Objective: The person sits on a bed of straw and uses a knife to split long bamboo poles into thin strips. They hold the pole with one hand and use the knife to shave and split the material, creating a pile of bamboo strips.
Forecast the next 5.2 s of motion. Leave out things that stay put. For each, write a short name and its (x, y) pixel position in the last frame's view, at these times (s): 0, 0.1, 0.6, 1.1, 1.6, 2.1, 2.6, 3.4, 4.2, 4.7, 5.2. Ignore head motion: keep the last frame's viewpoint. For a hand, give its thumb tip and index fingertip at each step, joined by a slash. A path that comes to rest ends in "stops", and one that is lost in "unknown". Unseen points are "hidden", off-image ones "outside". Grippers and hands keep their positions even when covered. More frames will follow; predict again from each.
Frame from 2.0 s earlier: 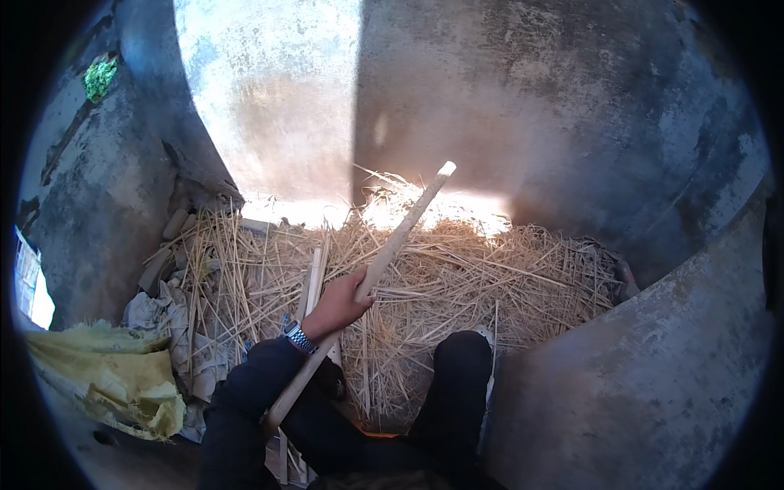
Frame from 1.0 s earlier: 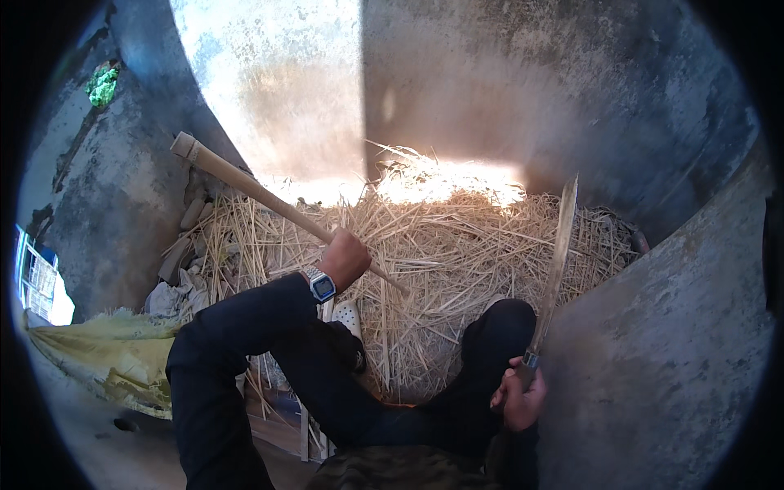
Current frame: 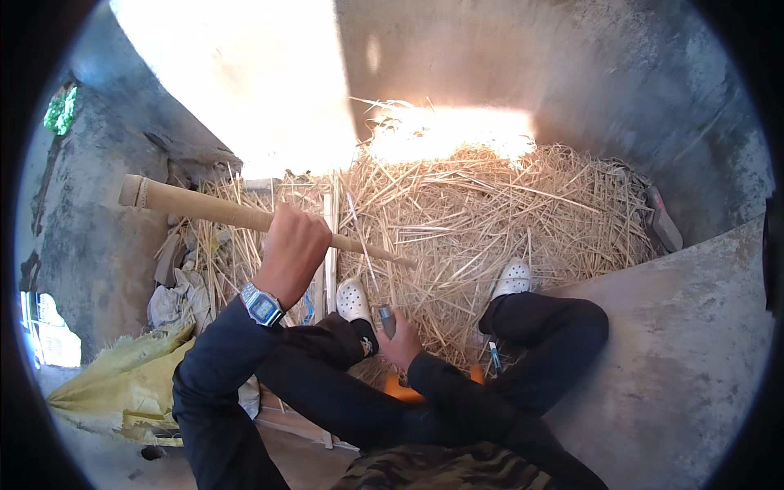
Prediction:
long flat bamboo strip: (276, 225) (279, 220) (270, 226) (276, 226) (286, 207) (290, 206) (290, 211) (285, 219) (286, 213) (286, 226) (290, 221)
long-bladed knife: (371, 272) (406, 287) (420, 287) (425, 299) (388, 271) (400, 279) (406, 283) (407, 293) (402, 292) (358, 280) (364, 283)
left hand: (313, 233)/(306, 243) (311, 231)/(307, 242) (292, 230)/(292, 238) (284, 226)/(283, 233) (309, 218)/(301, 218) (319, 217)/(314, 220) (309, 222)/(307, 221) (302, 228)/(298, 224) (311, 229)/(300, 231) (321, 237)/(302, 235) (322, 238)/(315, 234)
right hand: (383, 329)/(393, 319) (406, 324)/(414, 316) (423, 329)/(430, 320) (426, 338)/(432, 335) (391, 325)/(395, 321) (398, 320)/(403, 313) (405, 319)/(409, 315) (410, 330)/(415, 323) (402, 339)/(405, 341) (378, 329)/(382, 321) (379, 332)/(384, 322)

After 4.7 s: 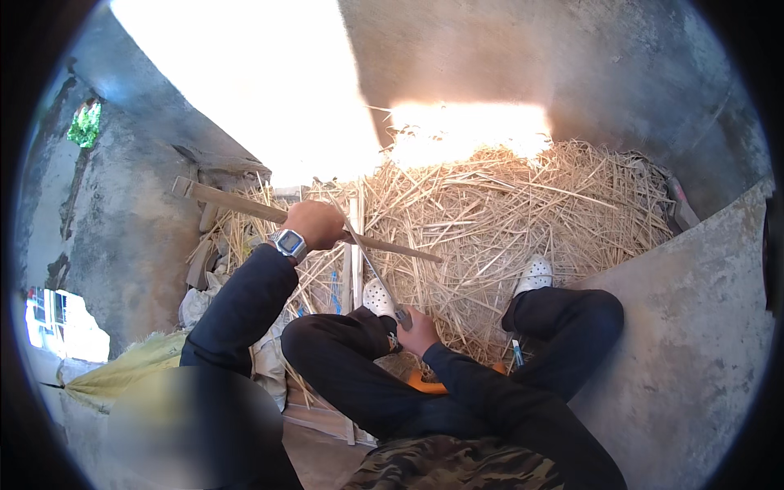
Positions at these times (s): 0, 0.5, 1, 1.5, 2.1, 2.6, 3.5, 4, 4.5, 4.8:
long flat bamboo strip: (309, 225) (312, 221) (319, 201) (339, 172) (350, 170) (357, 166) (343, 157) (334, 163) (333, 170) (335, 180)
long-bladed knife: (380, 277) (384, 278) (406, 266) (425, 270) (428, 258) (410, 236) (423, 256) (423, 273) (449, 292) (453, 294)
left hand: (342, 235)/(325, 234) (342, 235)/(336, 232) (358, 230)/(350, 220) (355, 177)/(350, 185) (303, 120)/(298, 96) (322, 63)/(326, 75) (285, 60)/(294, 72) (266, 71)/(267, 79) (263, 72)/(274, 81) (264, 79)/(274, 89)
right hand: (399, 324)/(403, 316) (399, 326)/(404, 316) (416, 323)/(424, 321) (431, 322)/(435, 323) (434, 327)/(439, 328) (411, 323)/(418, 321) (424, 313)/(429, 312) (428, 315)/(433, 312) (448, 318)/(454, 315) (460, 331)/(466, 326)

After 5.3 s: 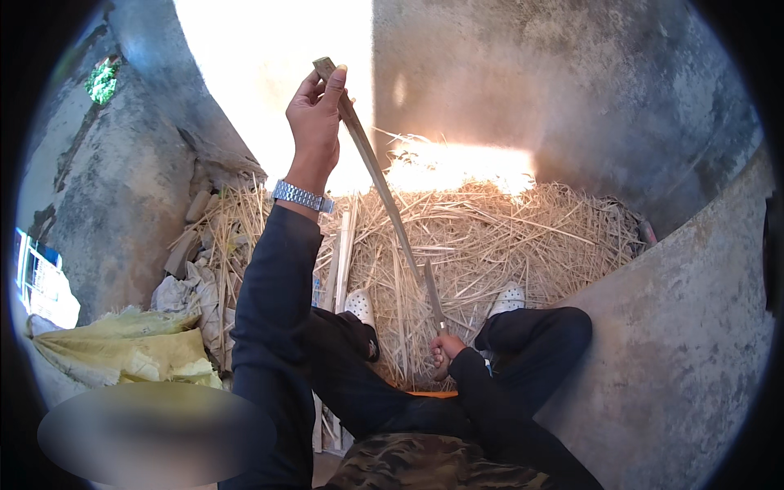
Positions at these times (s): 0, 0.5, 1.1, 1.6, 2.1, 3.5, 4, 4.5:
long flat bamboo strip: (376, 174) (380, 172) (372, 171) (365, 169) (362, 170) (361, 186) (370, 189) (400, 180)
long-bladed knife: (435, 303) (392, 245) (392, 256) (382, 252) (373, 248) (380, 257) (375, 261) (397, 267)
left hand: (340, 70)/(336, 71) (337, 67)/(360, 90) (318, 72)/(346, 94) (305, 66)/(323, 94) (298, 72)/(315, 101) (287, 84)/(304, 114) (300, 94)/(319, 125) (348, 86)/(361, 120)
right hand: (432, 343)/(435, 344) (381, 306)/(388, 303) (385, 301)/(392, 298) (381, 301)/(386, 297) (372, 306)/(378, 295) (381, 306)/(386, 298) (375, 312)/(380, 301) (391, 312)/(395, 305)

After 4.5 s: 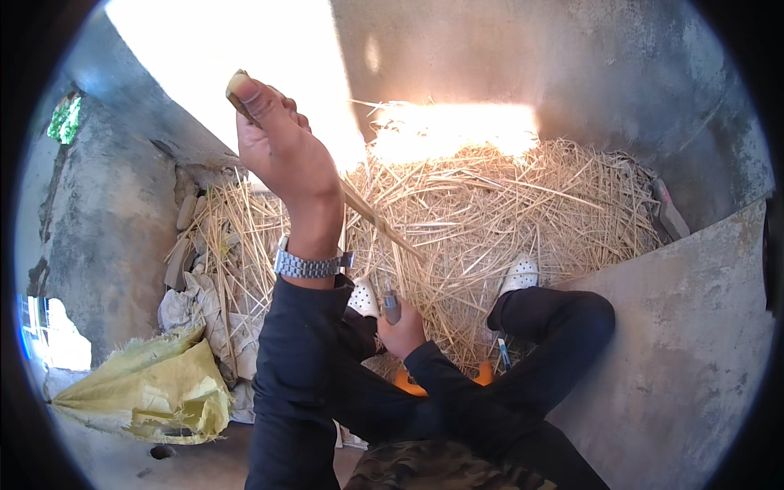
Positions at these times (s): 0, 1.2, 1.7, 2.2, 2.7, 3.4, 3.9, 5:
long flat bamboo strip: (343, 190) (350, 181) (364, 159) (358, 153) (339, 179) (319, 173) (310, 175) (312, 176)
long-bladed knife: (383, 263) (398, 255) (406, 246) (401, 230) (379, 229) (343, 222) (366, 241) (438, 296)
left hand: (237, 83)/(278, 117) (247, 61)/(305, 69) (303, 34)/(352, 54) (298, 30)/(347, 51) (241, 65)/(298, 74) (187, 102)/(247, 95) (178, 114)/(238, 107) (187, 105)/(242, 101)
right hand: (383, 316)/(387, 306) (401, 313)/(405, 308) (406, 307)/(411, 304) (398, 284)/(404, 282) (384, 287)/(388, 280) (366, 291)/(365, 277) (373, 289)/(376, 281) (439, 323)/(446, 324)

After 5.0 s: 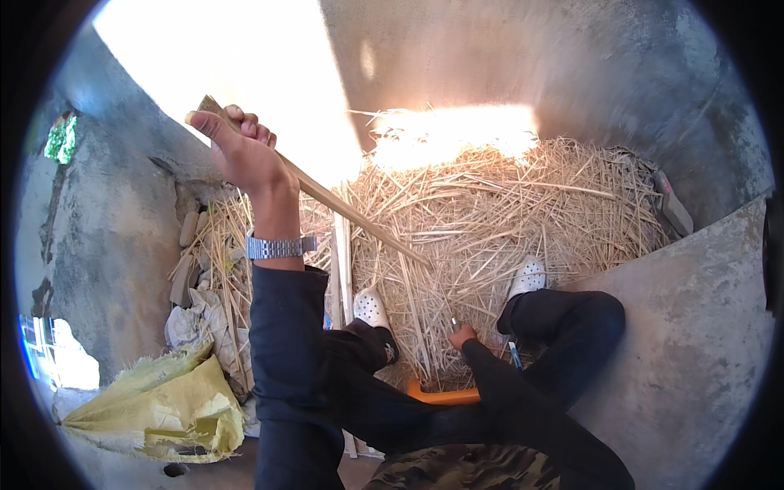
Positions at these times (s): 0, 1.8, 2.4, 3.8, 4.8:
long-bladed knife: (446, 304) (378, 266) (424, 295) (415, 289) (399, 274)
left hand: (189, 124)/(245, 118) (179, 133)/(231, 136) (179, 137)/(229, 135) (175, 137)/(228, 125) (170, 146)/(224, 135)
right hand: (448, 331)/(455, 332) (411, 322)/(413, 314) (429, 327)/(432, 327) (423, 331)/(428, 329) (410, 326)/(414, 325)

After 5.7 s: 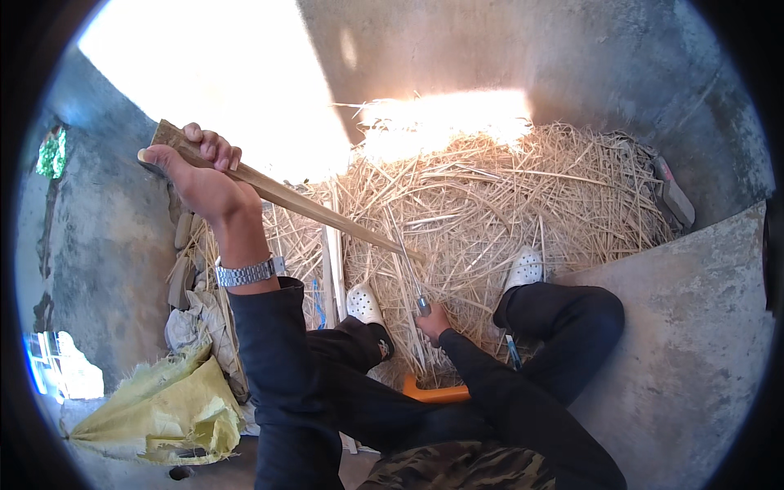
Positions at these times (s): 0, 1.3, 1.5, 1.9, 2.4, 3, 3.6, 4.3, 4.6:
long flat bamboo strip: (294, 201) (293, 203) (295, 201) (298, 204) (169, 209) (205, 223) (267, 177) (258, 215) (270, 212)
long-bladed knife: (409, 269) (439, 296) (438, 293) (438, 278) (429, 291) (536, 285) (544, 336) (525, 341) hidden
left hand: (138, 156)/(200, 133) (140, 157)/(195, 139) (161, 147)/(207, 126) (321, 200)/(322, 199) (159, 197)/(173, 186) (164, 239)/(174, 221) (209, 256)/(211, 243) (221, 267)/(215, 271) (231, 258)/(224, 266)
right hand: (414, 314)/(417, 314) (446, 331)/(452, 329) (437, 325)/(440, 330) (439, 311)/(444, 313) (436, 326)/(437, 328) (533, 366)/(543, 367) (533, 391)/(544, 397) (511, 370)/(522, 365) (512, 352)/(520, 349)

